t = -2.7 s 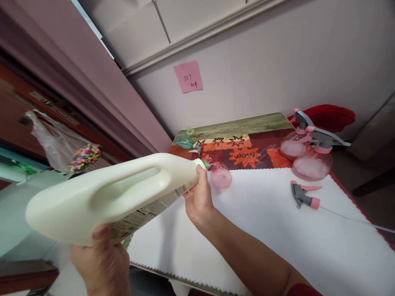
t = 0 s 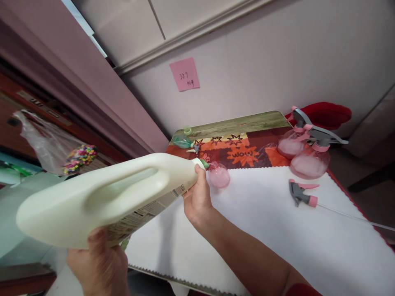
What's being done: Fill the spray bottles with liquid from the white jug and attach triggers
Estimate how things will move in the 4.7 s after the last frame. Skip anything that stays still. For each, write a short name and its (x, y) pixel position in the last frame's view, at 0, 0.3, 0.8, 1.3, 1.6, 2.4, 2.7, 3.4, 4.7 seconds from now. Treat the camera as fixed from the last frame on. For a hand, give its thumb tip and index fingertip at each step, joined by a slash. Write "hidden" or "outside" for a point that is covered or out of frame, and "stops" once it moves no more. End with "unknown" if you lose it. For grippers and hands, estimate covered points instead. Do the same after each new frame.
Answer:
white jug with green spout: (115, 201) (115, 202) (115, 201) (114, 202) (115, 201) (117, 201) (132, 193) (166, 177) (159, 182)
left hand: (109, 220)/(86, 206) (111, 218)/(86, 204) (112, 220)/(83, 203) (112, 218)/(86, 203) (111, 216)/(86, 204) (107, 217)/(90, 204) (110, 229)/(126, 194) (157, 201)/(156, 202) (228, 190)/(207, 175)
right hand: (198, 166)/(190, 163) (198, 166)/(191, 163) (198, 166)/(190, 163) (199, 165)/(191, 163) (199, 165)/(191, 163) (197, 166)/(190, 163) (157, 188)/(181, 152) (169, 200)/(179, 178) (303, 201)/(303, 192)

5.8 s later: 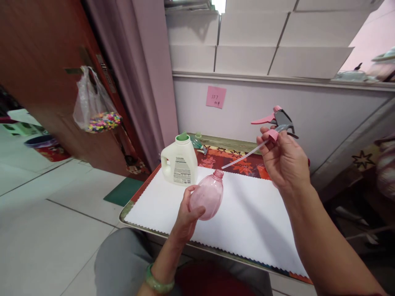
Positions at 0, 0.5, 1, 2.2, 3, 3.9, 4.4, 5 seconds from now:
grey and pink spray trigger: (278, 124) (218, 157) (219, 155) (222, 158) (220, 160) (235, 161) stops
left hand: (205, 208)/(199, 188) (191, 197)/(198, 188) (187, 190)/(215, 199) (190, 189)/(218, 198) (214, 217)/(187, 191) (207, 211)/(190, 189) (174, 206)/(188, 185) (214, 208)/(191, 188)
right hand: (281, 128)/(275, 131) (220, 165)/(215, 163) (226, 163)/(217, 163) (227, 162)/(222, 172) (223, 163)/(215, 169) (229, 168)/(221, 172) (228, 170)/(223, 172) (230, 166)/(223, 170)

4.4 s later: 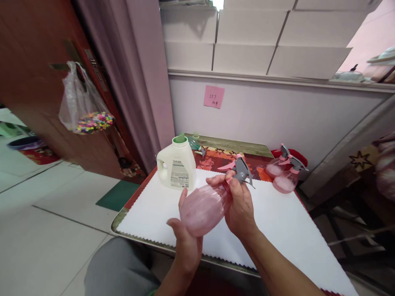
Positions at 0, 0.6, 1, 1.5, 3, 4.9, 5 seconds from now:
pink spray bottle: (204, 209) (205, 206) (211, 206) (210, 204) hidden (278, 189) (278, 189)
grey and pink spray trigger: (240, 169) (237, 166) (244, 167) (240, 165) hidden hidden (294, 166)
teal spray bottle: (194, 145) (194, 145) (194, 145) (194, 145) (194, 145) (221, 156) (231, 174)
grey and pale green spray trigger: (202, 151) (202, 151) (202, 151) (202, 151) (202, 151) (244, 153) (252, 165)
left hand: (172, 218)/(186, 192) (217, 218)/(190, 196) (187, 201)/(214, 197) (222, 218)/(195, 196) (217, 195)/(213, 190) (217, 191)/(207, 182) (216, 185)/(208, 179)

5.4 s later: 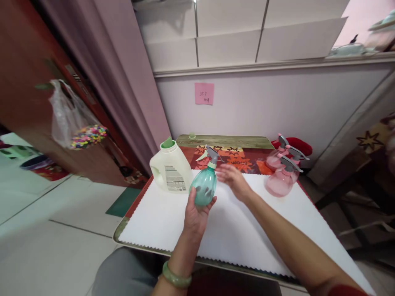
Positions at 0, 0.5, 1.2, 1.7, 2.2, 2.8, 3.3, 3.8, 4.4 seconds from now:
teal spray bottle: (204, 187) (218, 182) (228, 172) (215, 186) (202, 189) (222, 168) (225, 168) (217, 170) (211, 174)
grey and pale green spray trigger: (210, 155) (231, 158) (242, 154) (258, 149) (239, 152) (246, 160) (243, 163) (241, 164) (237, 163)
left hand: (194, 186)/(200, 185) (213, 197)/(221, 187) (232, 188)/(213, 172) (197, 183)/(215, 191) (181, 190)/(192, 191) (228, 181)/(214, 168) (229, 180)/(217, 168) (223, 182)/(208, 171) (162, 197)/(157, 198)
right hand: (222, 168)/(219, 166) (228, 159)/(225, 168) (236, 152)/(229, 160) (255, 145)/(248, 152) (239, 154)/(234, 160) (248, 167)/(247, 159) (245, 169)/(241, 164) (236, 167)/(238, 164) (205, 182)/(207, 167)

